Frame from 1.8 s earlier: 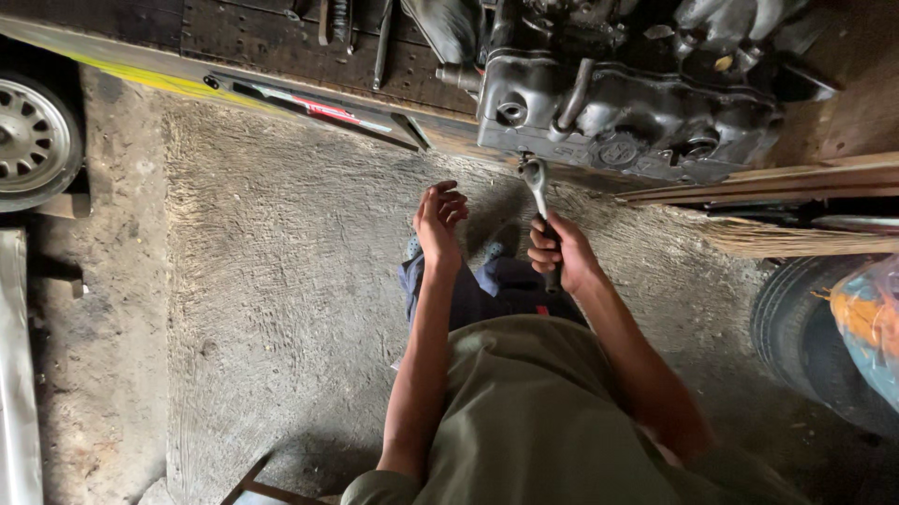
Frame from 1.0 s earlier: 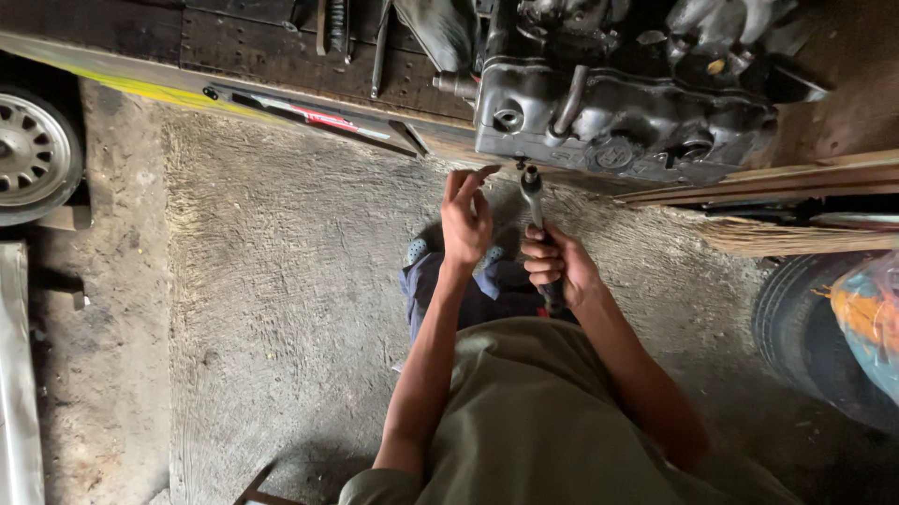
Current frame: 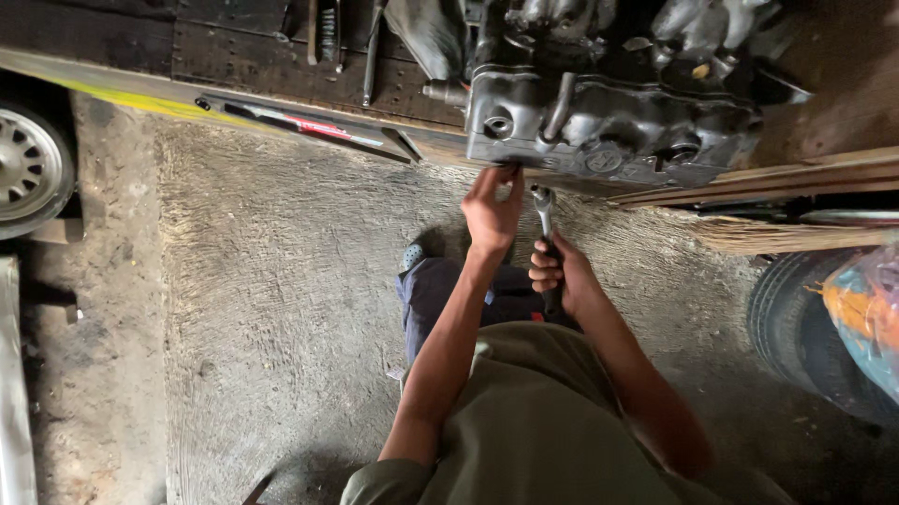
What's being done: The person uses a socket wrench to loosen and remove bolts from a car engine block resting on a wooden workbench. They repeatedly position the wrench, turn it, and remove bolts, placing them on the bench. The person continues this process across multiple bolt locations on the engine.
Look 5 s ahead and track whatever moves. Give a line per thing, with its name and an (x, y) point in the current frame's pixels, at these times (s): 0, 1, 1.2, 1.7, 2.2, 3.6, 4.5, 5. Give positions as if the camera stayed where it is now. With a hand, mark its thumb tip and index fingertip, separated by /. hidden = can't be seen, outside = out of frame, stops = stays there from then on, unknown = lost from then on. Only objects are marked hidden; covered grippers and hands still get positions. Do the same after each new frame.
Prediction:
ratchet socket wrench with black handle: (548, 241) (568, 240) (565, 241) (571, 243) (575, 248) stops
left hand: (518, 172)/(514, 164) (517, 169)/(509, 173) (513, 170)/(511, 169) (501, 166)/(513, 170) (514, 161)/(505, 177) (503, 161)/(505, 182) (508, 168)/(506, 169) (498, 168)/(505, 167)
right hand: (555, 229)/(548, 251) (576, 230)/(567, 251) (573, 232)/(566, 252) (579, 237)/(571, 256) (581, 237)/(573, 260) (590, 248)/(577, 271) stops

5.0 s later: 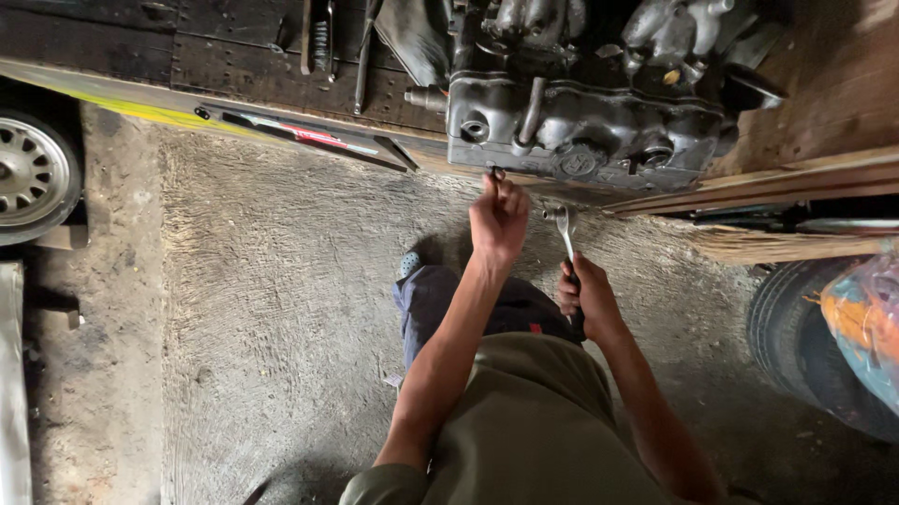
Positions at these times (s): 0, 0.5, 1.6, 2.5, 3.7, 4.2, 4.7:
left hand: (491, 177)/(497, 176) (497, 175)/(496, 171) (498, 181)/(504, 188) (504, 176)/(499, 185) (503, 184)/(499, 203) (493, 183)/(500, 202) (504, 200)/(485, 184)

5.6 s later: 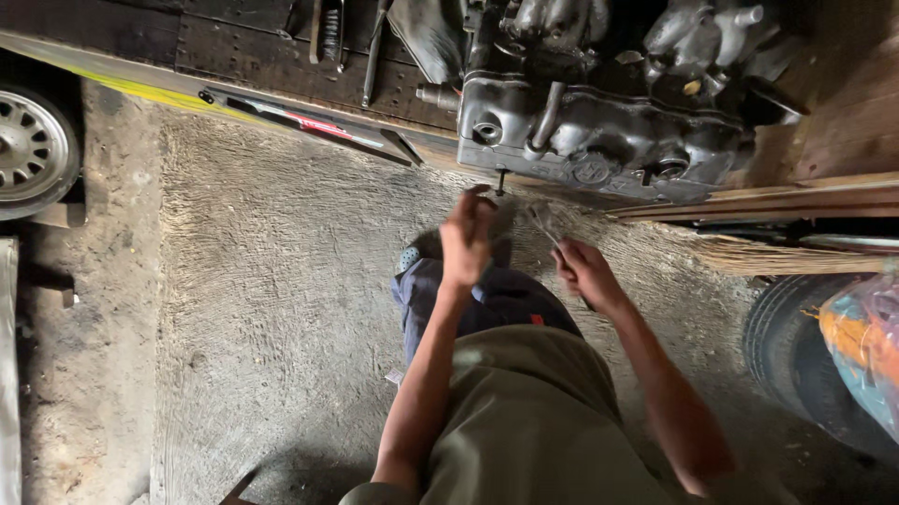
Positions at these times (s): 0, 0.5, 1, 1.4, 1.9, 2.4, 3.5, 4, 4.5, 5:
ratchet socket wrench with black handle: (559, 250) (543, 221) (534, 231) (548, 230) (553, 244) (561, 220) (565, 197) (565, 198) (565, 232) (536, 238)
left hand: (484, 204)/(488, 192) (435, 215)/(437, 201) (433, 216)/(433, 201) (490, 202)/(503, 179) (496, 190)/(514, 180) (467, 202)/(472, 168) (489, 208)/(488, 178) (493, 205)/(502, 186) (497, 202)/(508, 186) (485, 198)/(510, 187)
right hand: (567, 244)/(561, 265) (544, 209)/(550, 235) (534, 216)/(541, 239) (553, 224)/(556, 248) (562, 239)/(566, 265) (576, 233)/(574, 238) (572, 209)/(571, 210) (572, 213)/(573, 217) (561, 239)/(562, 244) (533, 241)/(542, 232)

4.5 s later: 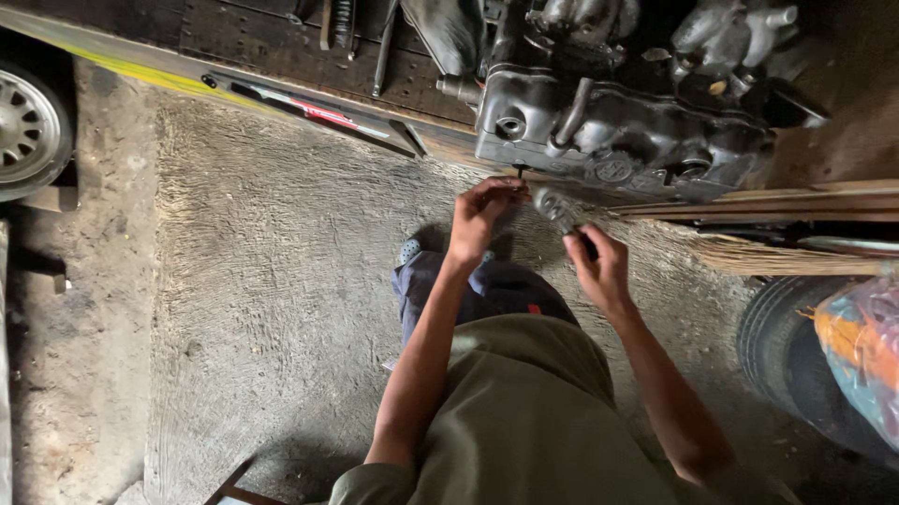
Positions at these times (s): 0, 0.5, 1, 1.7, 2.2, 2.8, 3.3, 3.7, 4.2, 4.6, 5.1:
ratchet socket wrench with black handle: (573, 230) (545, 236) (519, 232) (571, 218) (556, 213) (554, 243) (538, 232) (526, 232) (501, 224) (576, 220) (568, 197)
left hand: (506, 199)/(518, 183) (495, 195)/(520, 184) (493, 194)/(518, 185) (487, 193)/(512, 178) (491, 203)/(514, 186) (485, 185)/(511, 179) (487, 149)/(522, 179) (477, 148)/(521, 181) (482, 147)/(519, 182) (477, 159)/(512, 180) (477, 184)/(495, 178)
right hand: (570, 237)/(570, 242) (542, 239)/(551, 230) (512, 232)/(513, 231) (555, 232)/(560, 225) (537, 231)/(547, 224) (536, 239)/(544, 236) (537, 237)/(543, 231) (528, 233)/(529, 229) (498, 226)/(490, 230) (564, 224)/(558, 219) (542, 220)/(554, 204)

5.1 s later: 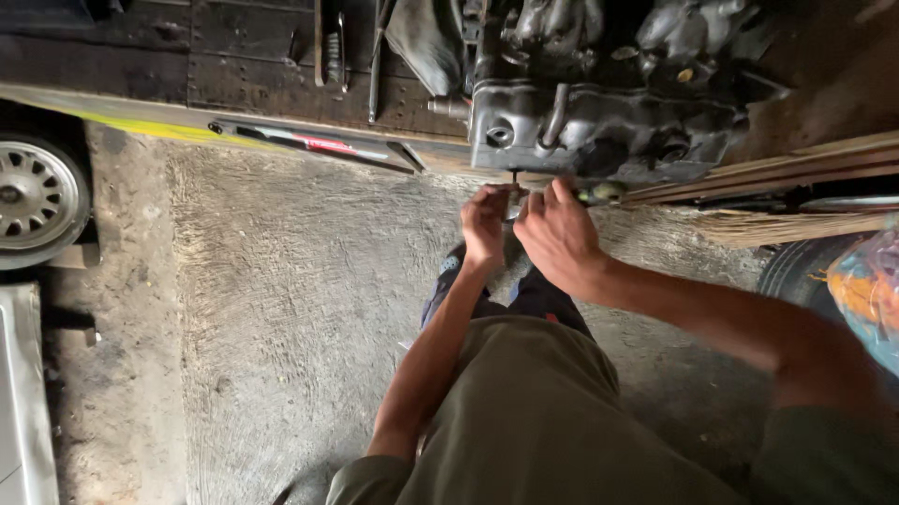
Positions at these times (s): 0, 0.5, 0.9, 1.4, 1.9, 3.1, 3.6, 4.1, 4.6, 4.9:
ratchet socket wrench with black handle: (562, 201) (585, 271) (601, 279) (606, 268) (562, 288) (514, 295) (335, 270) (245, 216) (245, 153) (222, 129)
long bolt with washer: (514, 180) (512, 181) (509, 184) (435, 204) (483, 240) (469, 313) (294, 284) (208, 226) (178, 157) (156, 126)
left hand: (475, 198)/(491, 190) (516, 200)/(515, 191) (513, 196)/(516, 200) (435, 213)/(446, 237) (477, 263)/(485, 277) (440, 348)/(437, 314) (279, 297)/(287, 277) (198, 237)/(195, 216) (183, 159)/(175, 151) (131, 114)/(134, 107)
right hand: (540, 226)/(549, 209) (567, 265)/(571, 262) (583, 272)/(590, 273) (589, 266)/(595, 259) (556, 267)/(553, 282) (487, 305)/(489, 303) (311, 289)/(316, 275) (236, 228)/(239, 215) (239, 160)/(243, 159) (210, 152)/(201, 122)

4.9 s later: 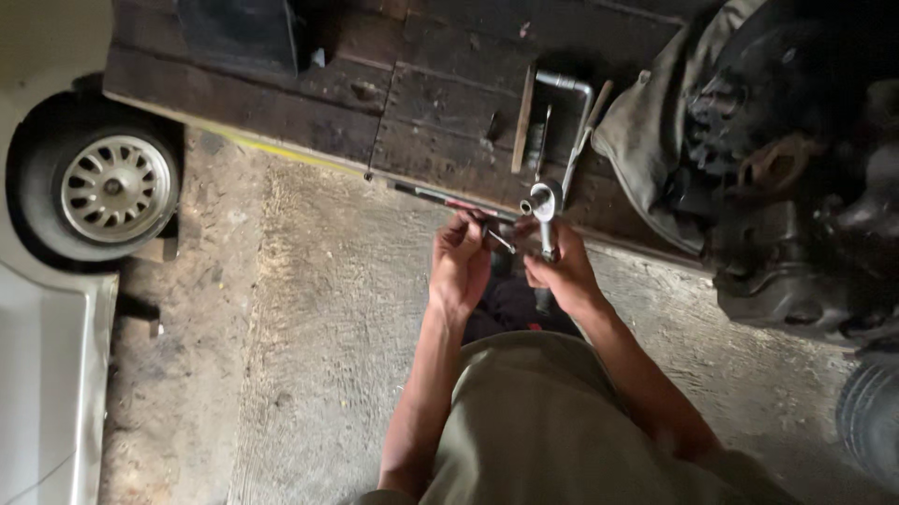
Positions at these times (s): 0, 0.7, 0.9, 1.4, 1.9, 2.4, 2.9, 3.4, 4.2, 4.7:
ratchet socket wrench with black handle: (546, 241) (543, 241) (538, 240) (551, 245) (547, 238) (543, 232) (573, 249) (576, 255) (553, 216) (559, 206)
long bolt with washer: (500, 240) (510, 240) (506, 238) (522, 251) (520, 264) (509, 255) (525, 243) (521, 248) (493, 168) (499, 153)
left hand: (475, 224)/(478, 217) (490, 211)/(499, 211) (486, 216)/(491, 212) (504, 222)/(512, 216) (500, 267)/(490, 198) (529, 267)/(520, 217) (506, 239)/(512, 229) (496, 238)/(501, 236) (506, 157)/(502, 157) (510, 142)/(508, 141)
right hand: (528, 260)/(522, 229) (516, 266)/(505, 218) (512, 261)/(504, 224) (522, 275)/(511, 230) (519, 265)/(515, 232) (517, 252)/(505, 240) (554, 261)/(551, 251) (556, 256)/(541, 242) (543, 201)/(535, 199) (551, 192)/(544, 189)

